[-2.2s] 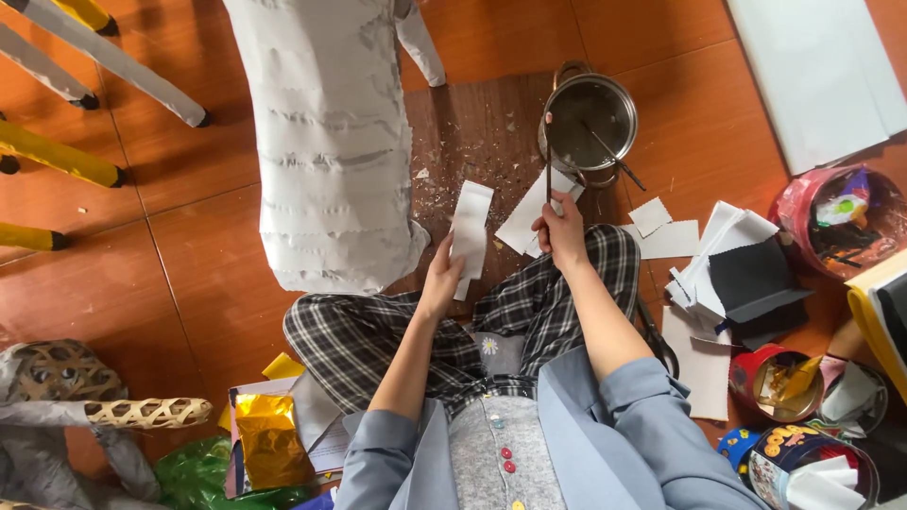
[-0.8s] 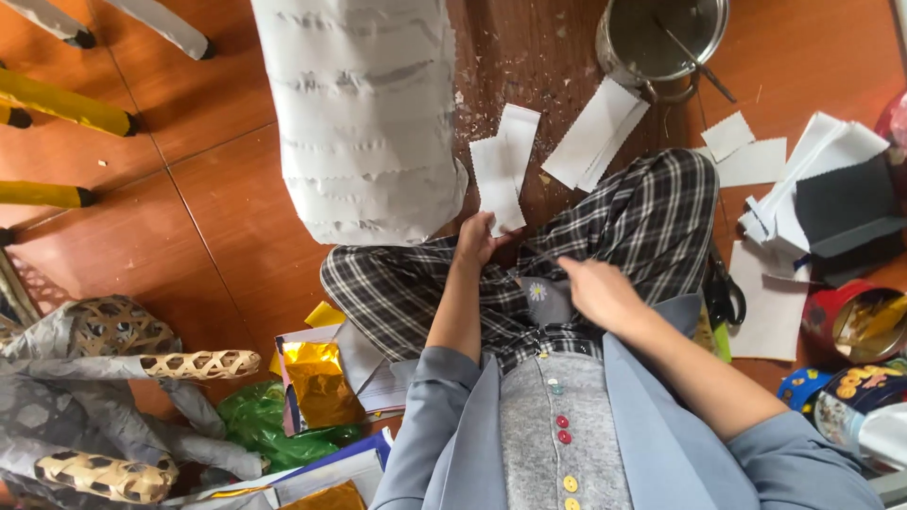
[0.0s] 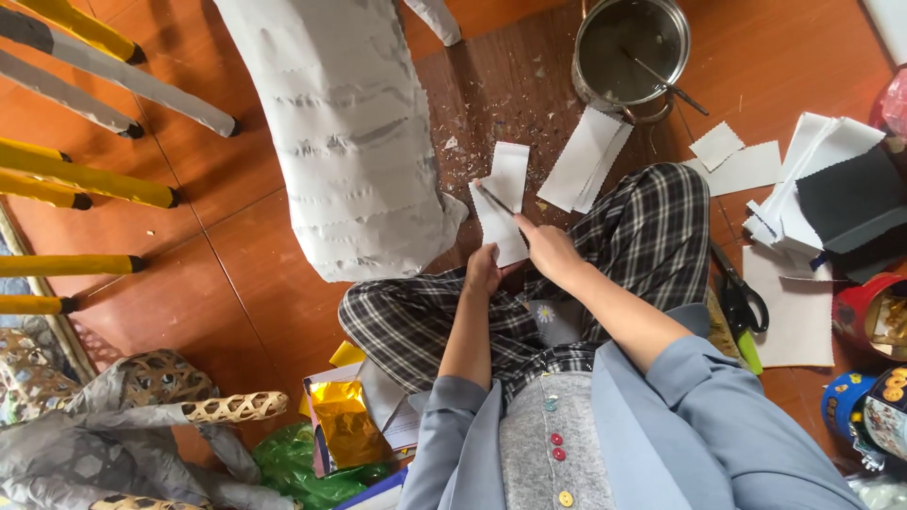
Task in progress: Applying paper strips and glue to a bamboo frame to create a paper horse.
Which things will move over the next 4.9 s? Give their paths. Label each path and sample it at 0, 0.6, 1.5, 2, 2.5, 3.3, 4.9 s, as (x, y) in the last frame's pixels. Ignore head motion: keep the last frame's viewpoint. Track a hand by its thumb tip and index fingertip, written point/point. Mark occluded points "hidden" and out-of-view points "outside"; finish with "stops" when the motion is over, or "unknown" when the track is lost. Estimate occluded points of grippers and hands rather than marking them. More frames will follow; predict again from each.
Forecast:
white paper strip: (497, 222) (493, 222) (503, 206) (396, 103) outside outside hidden
left hand: (497, 241)/(498, 240) (495, 241)/(493, 243) (506, 235)/(507, 222) (337, 197)/(332, 195) outside outside (474, 282)/(506, 263)
right hand: (538, 240)/(516, 216) (547, 239)/(534, 219) (545, 222)/(529, 176) (474, 78)/(475, 69) outside outside (489, 215)/(488, 206)

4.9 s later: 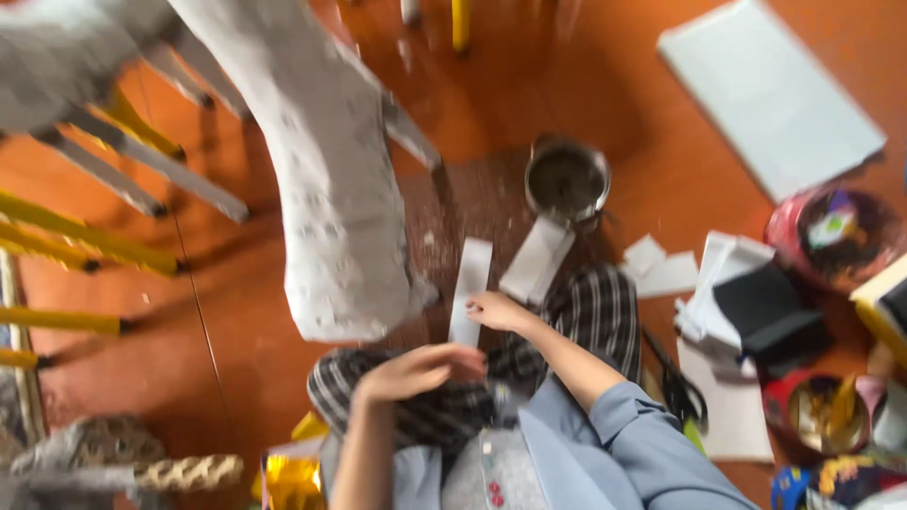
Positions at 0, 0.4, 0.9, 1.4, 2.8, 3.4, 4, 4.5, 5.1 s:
thin dark glue brush: hidden hidden hidden (593, 192) (535, 227) (491, 276) (482, 337) (509, 295) (510, 268)
left hand: (440, 369)/(472, 355) (445, 337)/(446, 332) (472, 331)/(454, 319) (462, 330)/(450, 313) (468, 323)/(465, 310) (471, 319)/(470, 307) (474, 312)/(478, 316) (471, 312)/(473, 316) (470, 311)/(467, 311)
right hand: (467, 313)/(467, 305) (473, 339)/(468, 326) (483, 313)/(473, 307) (594, 216)/(592, 207) (544, 235)/(523, 243) (522, 304)/(511, 288) (526, 376)/(512, 359) (532, 333)/(526, 312) (521, 295)/(519, 274)

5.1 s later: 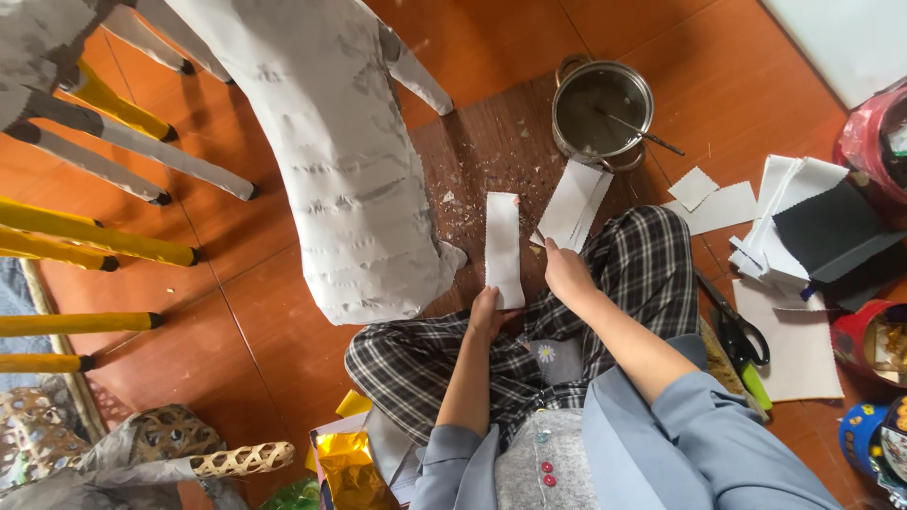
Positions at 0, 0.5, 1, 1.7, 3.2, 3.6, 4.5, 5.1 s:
thin dark glue brush: (541, 238) (549, 241) (621, 152) (616, 161) stops
white paper strip: (503, 249) (508, 248) (511, 291) (523, 233) outside outside outside outside
left hand: (496, 281)/(491, 280) (497, 303)/(505, 285) (503, 299)/(504, 285) (504, 236)/(507, 230) outside outside outside outside
right hand: (553, 263)/(549, 239) (555, 256)/(548, 236) (621, 181)/(619, 167) (515, 327)/(514, 324) outside outside outside outside

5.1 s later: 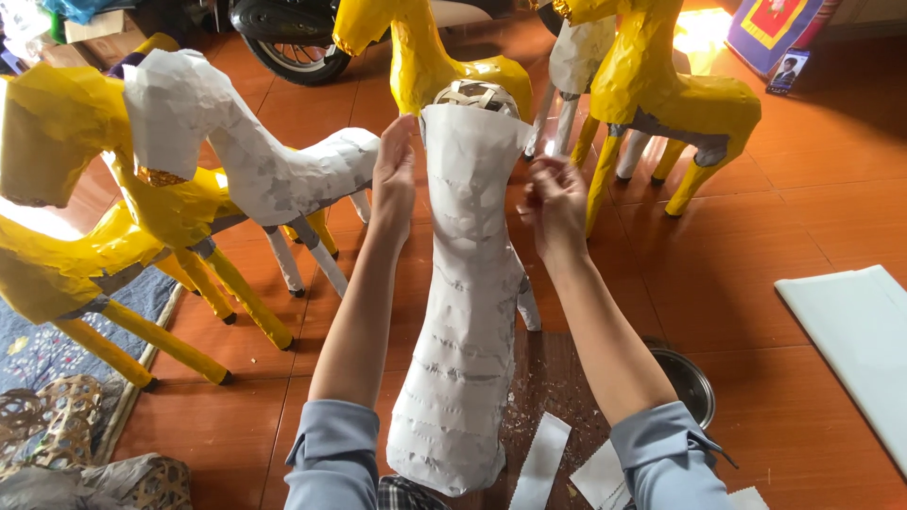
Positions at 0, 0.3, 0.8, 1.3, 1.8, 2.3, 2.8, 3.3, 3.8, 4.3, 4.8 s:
white paper-covered bamboo horse with gold muzzle: (469, 269) (469, 269) (469, 269) (467, 281) (480, 252) (523, 281) (558, 258) (560, 273) (558, 273) (560, 268) (536, 311)
left hand: (411, 151)/(409, 111) (423, 132)/(441, 118) (380, 217)/(385, 193) outside/(489, 506) (472, 463)/(465, 442) (561, 434)/(533, 379) (532, 422)/(525, 374) (500, 387)/(490, 352) (499, 382)/(490, 348) (499, 383)/(477, 345) (533, 498)/(519, 472)
right hand: (536, 166)/(541, 158) (529, 151)/(548, 121) (546, 219)/(527, 207) (515, 318)/(510, 286) (553, 305)/(557, 280) (552, 340)/(565, 330) (601, 377)/(639, 316) (559, 389)/(576, 367) (562, 373)/(588, 351) (566, 393)/(596, 353) (682, 441)/(692, 424)

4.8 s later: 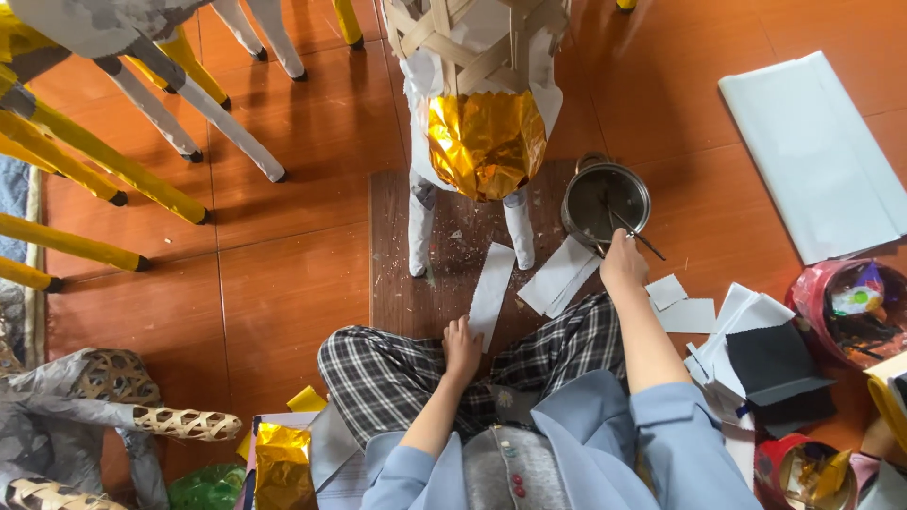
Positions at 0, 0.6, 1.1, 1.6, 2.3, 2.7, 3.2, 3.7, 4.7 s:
thin dark glue brush: (612, 227) (584, 247) (570, 232) (509, 302) (494, 339) (508, 350) (487, 279) (544, 291) (629, 283)
white paper strip: (490, 295) (498, 292) (472, 289) (459, 280) (457, 282) (457, 282) (458, 289) (462, 274) (488, 344)
left hand: (483, 335)/(468, 317) (479, 329)/(466, 328) (465, 323)/(461, 315) (465, 314)/(461, 308) (464, 317)/(466, 320) (462, 312)/(461, 317) (460, 328)/(451, 320) (457, 322)/(454, 314) (486, 326)/(487, 322)
right hand: (609, 260)/(618, 244) (567, 265)/(573, 259) (560, 257)/(556, 254) (538, 311)/(531, 313) (520, 359)/(510, 349) (530, 373)/(521, 365) (496, 302)/(490, 278) (555, 315)/(549, 299) (502, 320)/(499, 319)

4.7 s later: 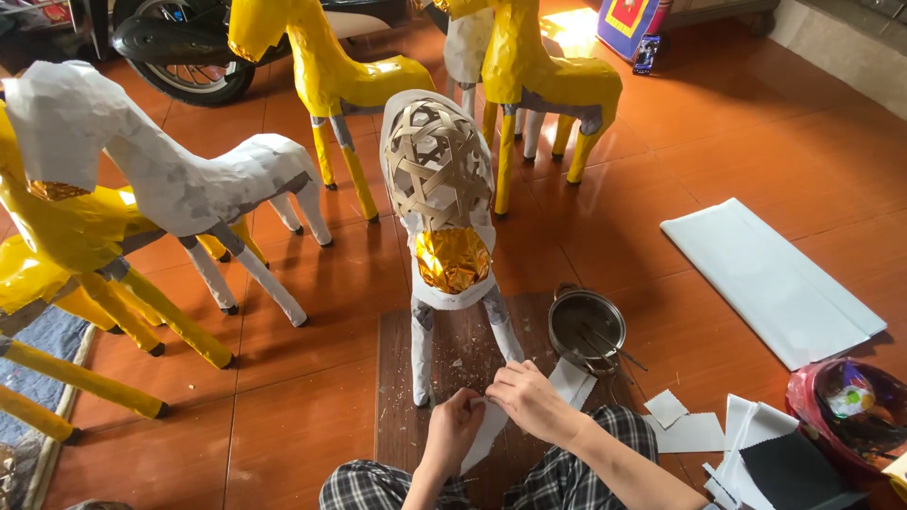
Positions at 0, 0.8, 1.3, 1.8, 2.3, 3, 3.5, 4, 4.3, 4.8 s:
white paper strip: (483, 429) (485, 305) (417, 92) (418, 116) (419, 118) (425, 106) (425, 106) (425, 106) hidden hidden
left hand: (480, 409)/(481, 406) (380, 338)/(384, 331) (296, 117)/(321, 86) (348, 174)/(365, 160) (377, 184)/(392, 163) (384, 185)/(376, 154) (397, 190)/(393, 148) (442, 331)/(418, 298) (444, 344)/(435, 312) (445, 333)/(434, 302)
right hand: (492, 396)/(489, 396) (632, 237)/(620, 252) (521, 66)/(496, 51) (509, 136)/(488, 132) (483, 167)/(463, 151) (496, 170)/(486, 145) (513, 211)/(496, 172) (447, 121)/(458, 123) (461, 125)/(462, 116) (557, 176)/(569, 148)

